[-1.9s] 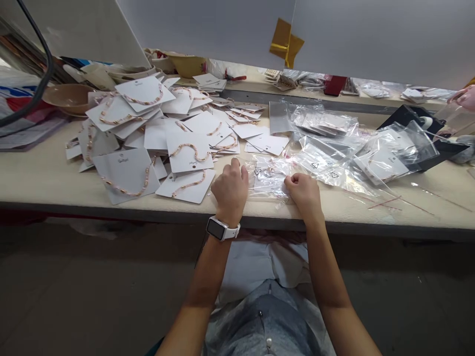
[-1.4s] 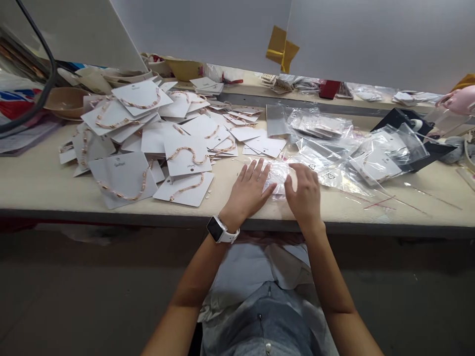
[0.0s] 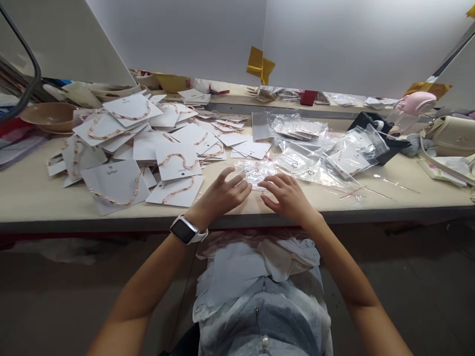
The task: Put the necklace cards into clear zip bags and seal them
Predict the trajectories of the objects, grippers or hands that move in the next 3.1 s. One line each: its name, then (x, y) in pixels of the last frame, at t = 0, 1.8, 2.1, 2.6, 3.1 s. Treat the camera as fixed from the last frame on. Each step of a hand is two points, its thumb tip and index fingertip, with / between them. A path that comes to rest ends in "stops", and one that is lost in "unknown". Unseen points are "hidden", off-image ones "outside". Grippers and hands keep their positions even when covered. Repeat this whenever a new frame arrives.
necklace card in clear bag: (256, 175) (342, 125) (356, 149) stops
empty clear plastic bag: hidden hidden hidden (287, 171) (238, 110)
left hand: (245, 184)/(247, 188) (191, 155)/(192, 149) (213, 162)/(215, 155) (276, 177)/(277, 180) (208, 144)/(205, 143)
right hand: (261, 195)/(257, 187) (374, 106)/(363, 113) (361, 130)/(365, 130) (330, 135)/(322, 137) (355, 136)/(348, 137)

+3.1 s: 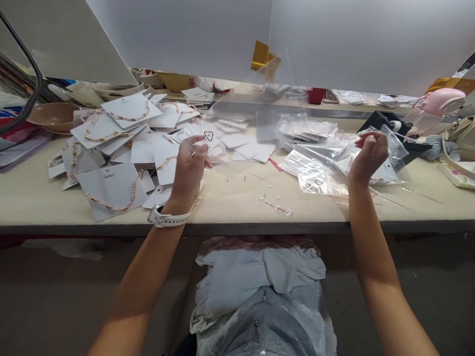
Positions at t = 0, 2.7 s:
empty clear plastic bag: (241, 111) (235, 197)
left hand: (208, 147)/(205, 145) (129, 205)/(115, 189)
right hand: (371, 139)/(362, 141) (265, 180)/(266, 158)

